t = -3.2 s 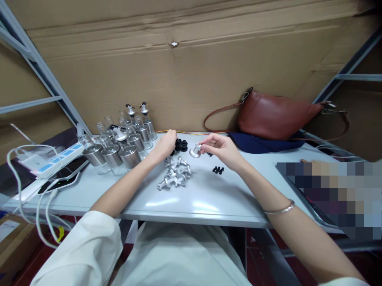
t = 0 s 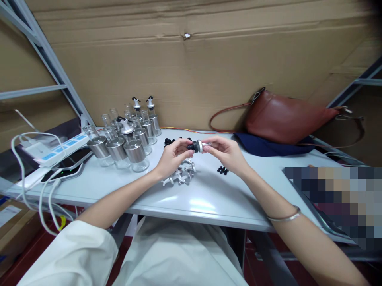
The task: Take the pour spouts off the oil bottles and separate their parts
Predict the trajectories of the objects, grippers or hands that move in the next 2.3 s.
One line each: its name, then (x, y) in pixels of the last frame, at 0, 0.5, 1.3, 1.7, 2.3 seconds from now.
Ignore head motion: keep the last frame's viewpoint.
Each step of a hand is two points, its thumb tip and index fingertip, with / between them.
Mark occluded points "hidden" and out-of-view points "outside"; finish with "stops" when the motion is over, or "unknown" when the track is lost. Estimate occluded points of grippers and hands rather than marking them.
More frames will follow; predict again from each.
black rubber stopper: (195, 146) (195, 150) (198, 149) (198, 150) (197, 154)
left hand: (195, 153)/(191, 146) (195, 157)/(192, 150) (195, 151)/(193, 149) (197, 152)/(195, 146) (197, 162)/(196, 149)
right hand: (203, 149)/(201, 144) (202, 154)/(201, 150) (200, 153)/(194, 145) (200, 153)/(195, 147) (200, 161)/(193, 153)

